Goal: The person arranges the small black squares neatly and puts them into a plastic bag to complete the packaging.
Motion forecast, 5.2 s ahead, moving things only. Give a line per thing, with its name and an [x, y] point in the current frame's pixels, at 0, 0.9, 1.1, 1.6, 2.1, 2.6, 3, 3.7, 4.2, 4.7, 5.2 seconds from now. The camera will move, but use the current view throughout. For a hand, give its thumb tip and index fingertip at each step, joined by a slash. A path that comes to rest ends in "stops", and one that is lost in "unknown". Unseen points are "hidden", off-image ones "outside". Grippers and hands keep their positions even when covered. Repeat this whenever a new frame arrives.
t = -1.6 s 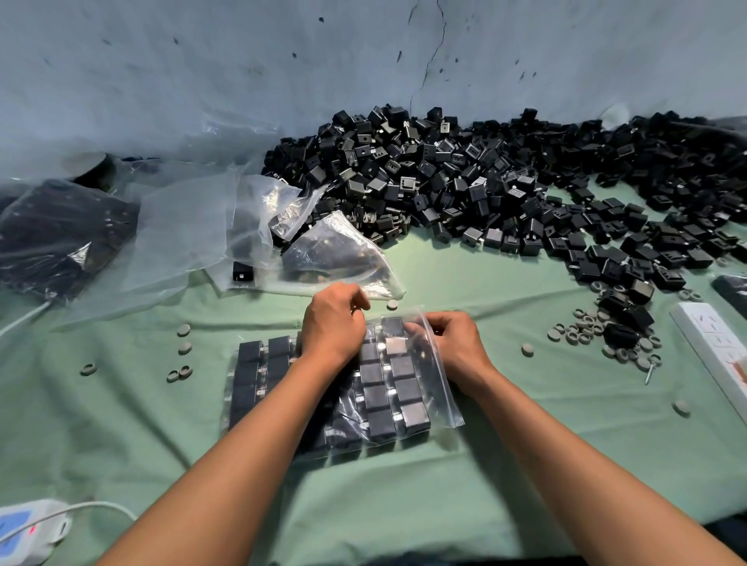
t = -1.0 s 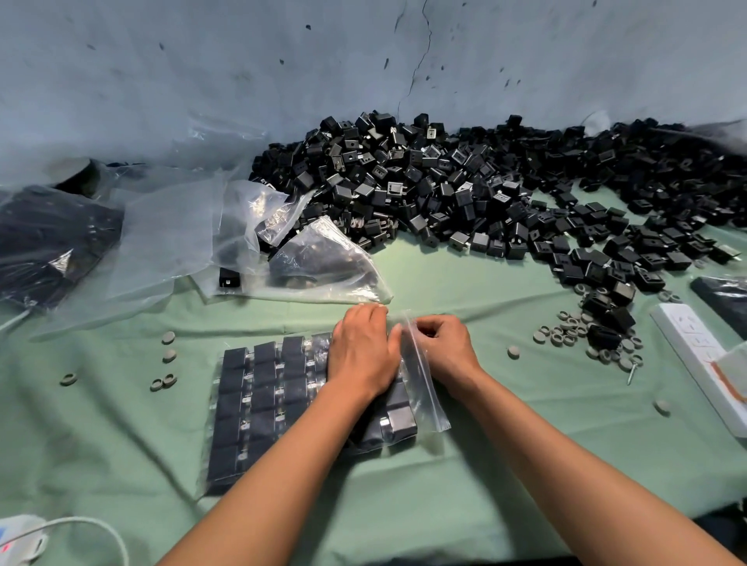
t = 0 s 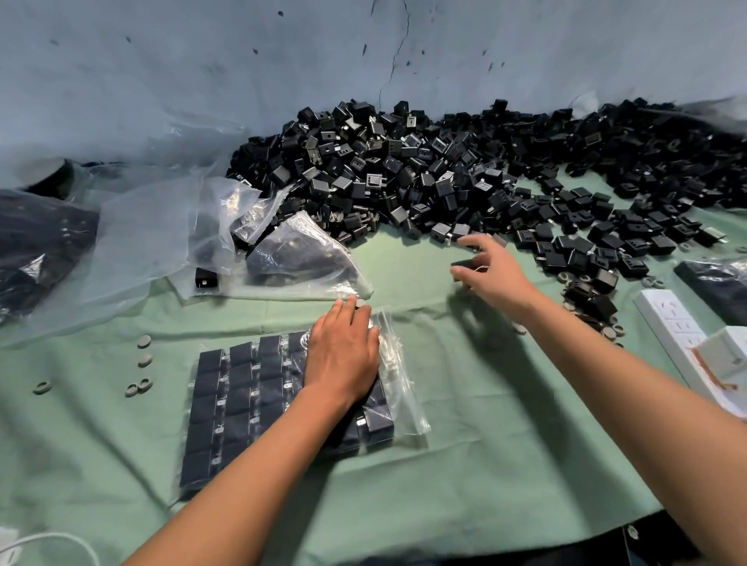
black cube charger: [476, 267] [422, 363] [413, 379] [405, 407] [403, 414] stops
black cube charger: [492, 244] [492, 244] [492, 244] [492, 244] [492, 244] [492, 244] [490, 248] [424, 368] [408, 373] [394, 387] [390, 386]
left hand: [373, 324]/[367, 304] [387, 336]/[389, 337] [393, 333]/[393, 334] [397, 333]/[397, 334] [396, 339]/[396, 339] [394, 349]/[398, 345] [391, 347]/[404, 350] [390, 344]/[395, 342] [392, 344]/[396, 341] [390, 341]/[393, 339] [388, 334]/[391, 333]
right hand: [453, 269]/[455, 252] [414, 356]/[418, 359] [400, 374]/[403, 375] [392, 398]/[396, 397] [396, 405]/[404, 401] [436, 324]/[439, 326] [481, 260]/[488, 236] [405, 389]/[396, 368] [388, 382]/[388, 373] [385, 382]/[389, 374] [378, 380]/[385, 375]

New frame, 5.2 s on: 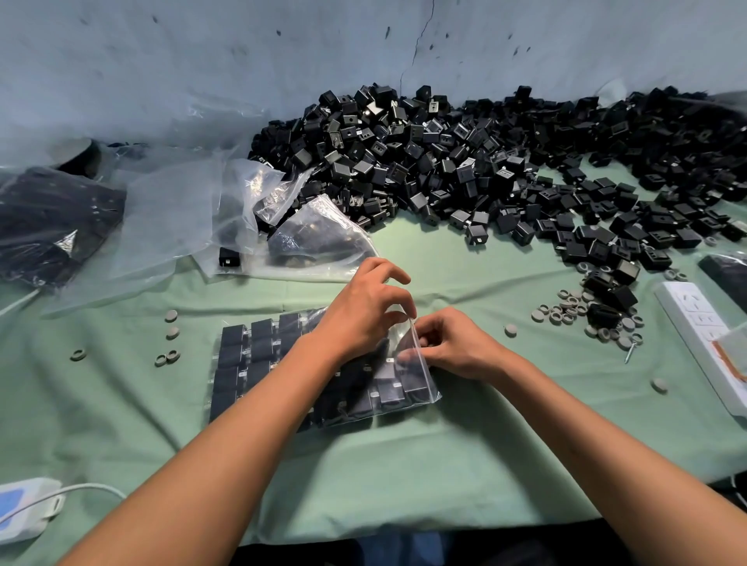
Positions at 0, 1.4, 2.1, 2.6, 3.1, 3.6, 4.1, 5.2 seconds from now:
black cube charger: [476, 233] [476, 233] [476, 233] [476, 233] [476, 233] [476, 233] [476, 233] [463, 287]
left hand: [407, 316]/[410, 315] [385, 358]/[371, 338] [400, 333]/[383, 317] [404, 334]/[387, 303] [403, 335]/[387, 298] [403, 330]/[390, 296] [402, 332]/[389, 298] [405, 329]/[382, 293]
right hand: [396, 360]/[403, 355] [398, 360]/[396, 355] [403, 356]/[400, 350] [405, 389]/[406, 362] [405, 364]/[401, 362] [410, 360]/[413, 360] [415, 353]/[416, 355] [460, 294]/[449, 285]

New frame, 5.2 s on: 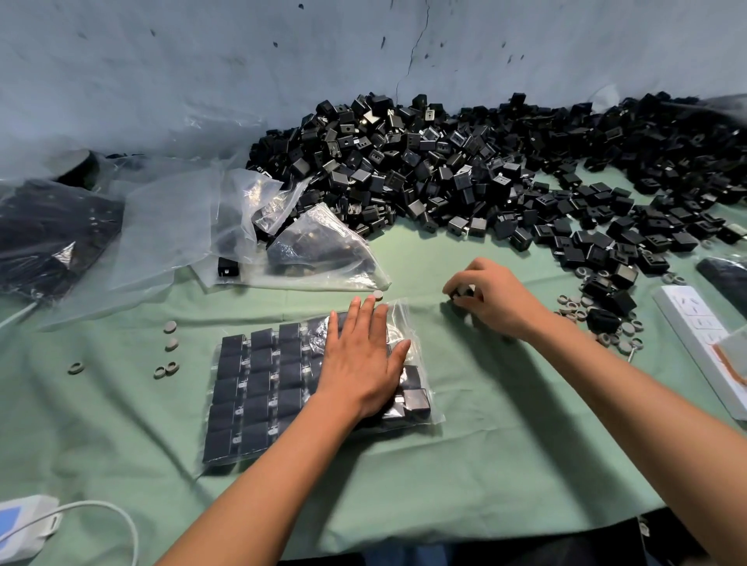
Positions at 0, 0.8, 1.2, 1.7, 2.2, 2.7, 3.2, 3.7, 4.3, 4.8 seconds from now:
black cube charger: [462, 295] [427, 344] [422, 343] [415, 344] [400, 352] [398, 351] [400, 354] [400, 354] [400, 354] hidden
black cube charger: [458, 225] [458, 225] [458, 225] [458, 225] [458, 225] [458, 225] [458, 225] [448, 234] [420, 330] [404, 331]
left hand: [405, 337]/[382, 301] [401, 360]/[370, 305] [401, 361]/[370, 305] [401, 360]/[369, 305] [401, 360]/[370, 306] [402, 357]/[372, 305] stops
right hand: [459, 301]/[449, 292] [423, 358]/[413, 335] [412, 351]/[400, 334] [410, 348]/[401, 337] [399, 344]/[400, 340] [391, 349]/[406, 347] [420, 311]/[425, 320] [452, 246]/[439, 234] [422, 344]/[417, 321] [408, 329]/[399, 320]

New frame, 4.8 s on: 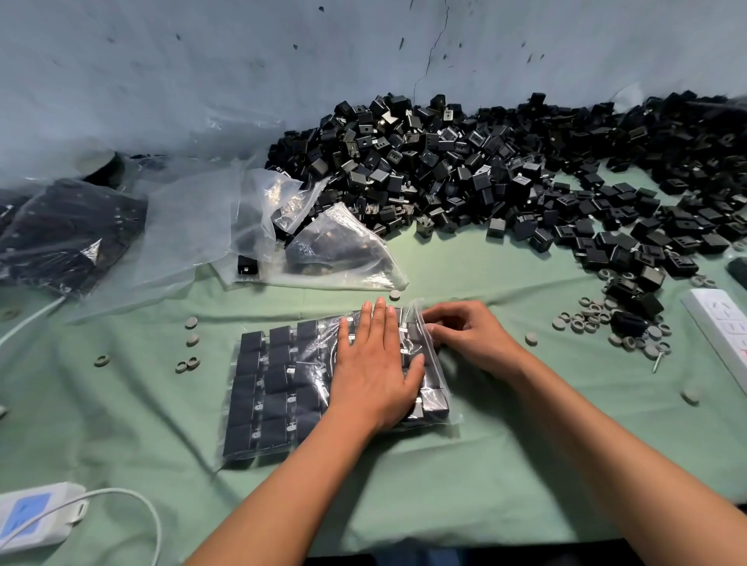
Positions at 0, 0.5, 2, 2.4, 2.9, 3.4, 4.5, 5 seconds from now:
black cube charger: hidden hidden [463, 277] [461, 311] [471, 316] [461, 321] [429, 316] [412, 315]
left hand: [419, 352]/[389, 303] [421, 353]/[398, 300] [419, 352]/[403, 303] [424, 348]/[399, 296] [439, 324]/[402, 300] [415, 322]/[413, 334] [419, 314]/[416, 322] [377, 312]/[377, 310]
right hand: [426, 329]/[417, 319] [412, 328]/[416, 322] [451, 290]/[455, 267] [457, 327]/[449, 299] [475, 323]/[463, 302] [466, 335]/[451, 304] [433, 329]/[428, 308] [430, 326]/[425, 299]

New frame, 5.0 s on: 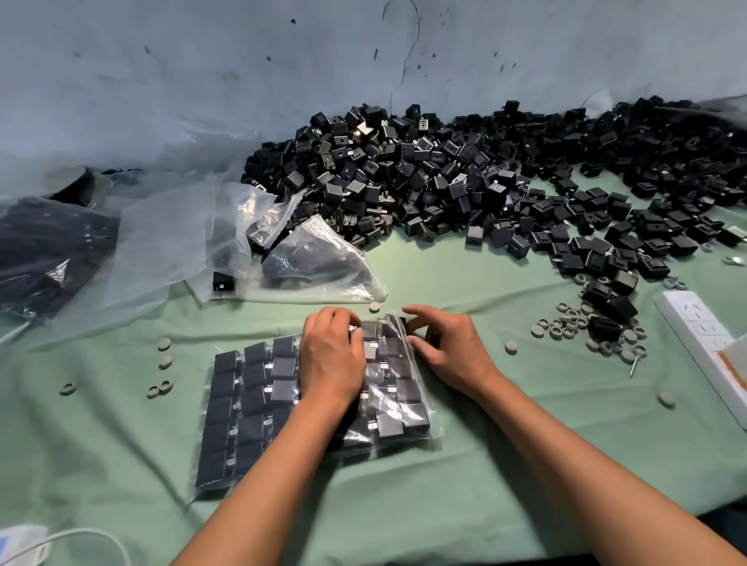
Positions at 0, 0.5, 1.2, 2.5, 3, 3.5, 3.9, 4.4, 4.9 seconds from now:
black cube charger: [517, 246] [517, 246] [517, 246] [505, 255] [490, 276] [449, 306] [442, 345] [453, 352] [419, 356]
left hand: [355, 326]/[355, 325] [358, 330]/[358, 331] [404, 347]/[389, 307] [399, 352]/[387, 310] [399, 352]/[387, 309] [401, 351]/[388, 309] [394, 329]/[427, 321] [395, 332]/[406, 337] [398, 334]/[402, 334]
right hand: [410, 338]/[403, 311] [397, 327]/[397, 322] [400, 332]/[396, 329] [492, 270]/[501, 264] [473, 277]/[493, 265] [443, 295]/[447, 296] [436, 337]/[436, 330] [458, 357]/[449, 332] [423, 367]/[420, 343]

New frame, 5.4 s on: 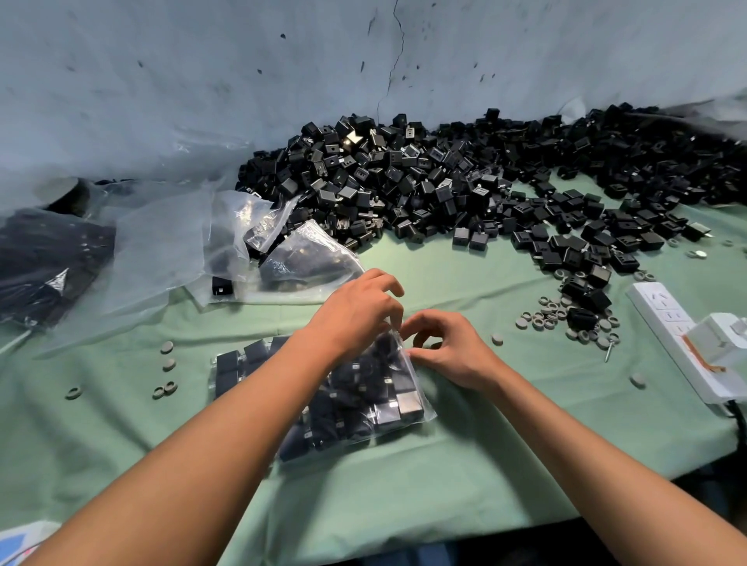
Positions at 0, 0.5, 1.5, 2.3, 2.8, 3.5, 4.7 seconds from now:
black cube charger: [479, 240] [479, 240] [478, 239] [422, 307] [412, 317] [412, 327] [402, 336]
left hand: [397, 329]/[400, 328] [394, 327]/[397, 326] [397, 332]/[398, 328] [378, 343]/[366, 344] [377, 377]/[362, 361] [376, 345]/[386, 330] [396, 322]/[401, 322]
right hand: [399, 352]/[399, 336] [412, 325]/[403, 310] [472, 261]/[472, 231] [411, 308]/[416, 301] [399, 325]/[410, 311] [399, 317]/[418, 307] [410, 344]/[405, 335]

